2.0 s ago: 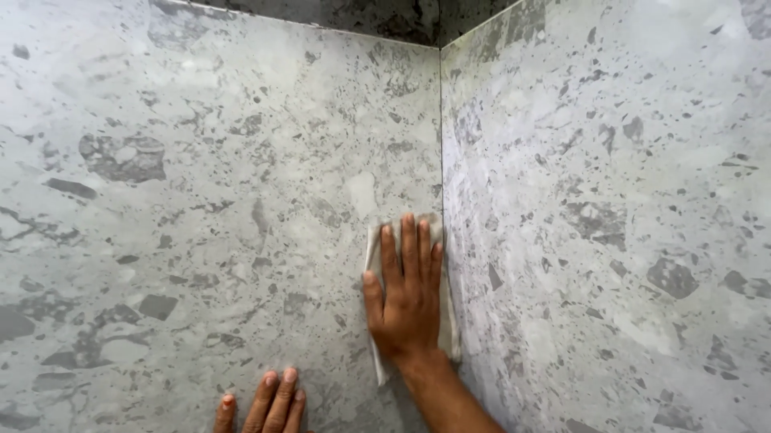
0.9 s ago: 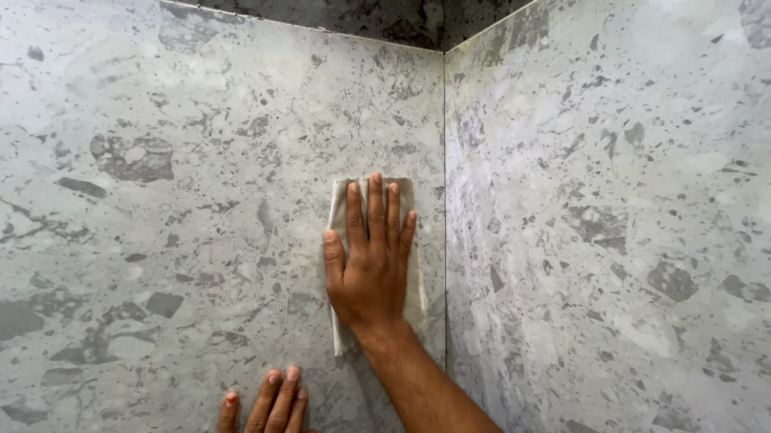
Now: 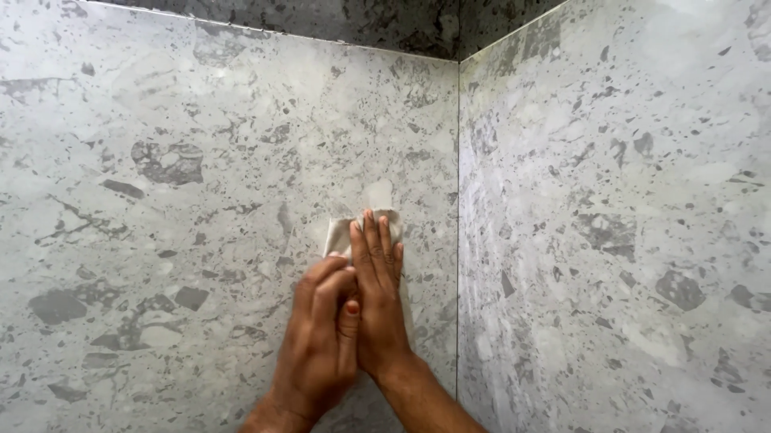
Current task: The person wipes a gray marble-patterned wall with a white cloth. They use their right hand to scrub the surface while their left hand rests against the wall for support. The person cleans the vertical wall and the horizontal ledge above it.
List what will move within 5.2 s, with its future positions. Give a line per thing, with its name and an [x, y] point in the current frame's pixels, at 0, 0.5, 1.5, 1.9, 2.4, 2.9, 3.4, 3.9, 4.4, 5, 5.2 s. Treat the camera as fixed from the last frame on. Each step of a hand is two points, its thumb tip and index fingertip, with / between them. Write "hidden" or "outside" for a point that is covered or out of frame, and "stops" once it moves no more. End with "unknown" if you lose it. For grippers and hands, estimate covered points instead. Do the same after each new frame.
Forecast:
white cloth: [365, 289] [366, 291] [356, 242] [353, 244] [329, 245] [303, 193] [302, 138] [289, 139] [289, 114] [307, 112] [284, 76]
left hand: [349, 298]/[349, 268] [363, 291]/[359, 258] [394, 233]/[379, 177] [385, 248]/[380, 196] [373, 251]/[361, 191] [353, 194]/[329, 131] [357, 147]/[329, 81] [336, 151]/[315, 84] [338, 128]/[314, 56] [354, 129]/[336, 58] [331, 80]/[303, 5]
right hand: [345, 270]/[357, 222] [366, 274]/[385, 228] [407, 281]/[405, 241] [409, 286]/[406, 248] [396, 286]/[399, 247] [393, 289]/[397, 251] [378, 290]/[393, 246] [365, 188]/[372, 144] [351, 175]/[363, 124] [351, 177]/[368, 126] [348, 176]/[370, 129]

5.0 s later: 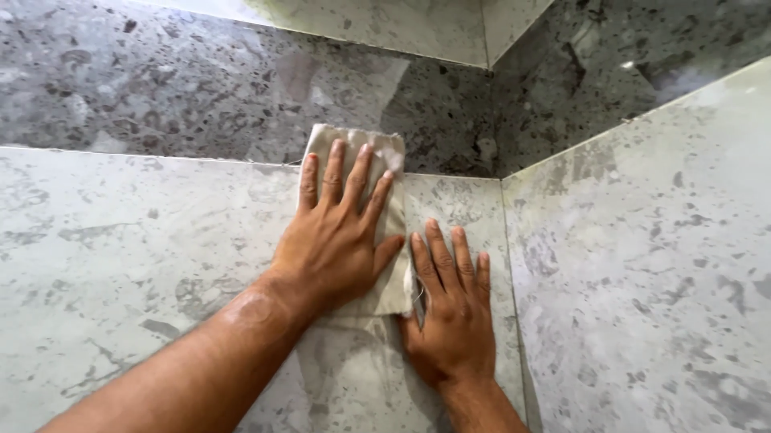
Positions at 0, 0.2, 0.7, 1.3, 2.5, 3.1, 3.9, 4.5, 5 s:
white cloth: [353, 221] [332, 187] [338, 176] [320, 158] [249, 120] [226, 130] [228, 132] [227, 151] [202, 137]
left hand: [402, 237]/[383, 168] [378, 189]/[352, 125] [382, 176]/[357, 113] [364, 154]/[337, 90] [300, 111]/[264, 52] [283, 121]/[238, 66] [274, 140]/[263, 80] [263, 149]/[268, 92] [232, 130]/[221, 66]
right hand: [399, 289]/[416, 233] [395, 288]/[418, 236] [397, 289]/[417, 238] [412, 291]/[431, 242] [414, 286]/[431, 239] [403, 253]/[426, 216] [336, 189]/[360, 137] stops

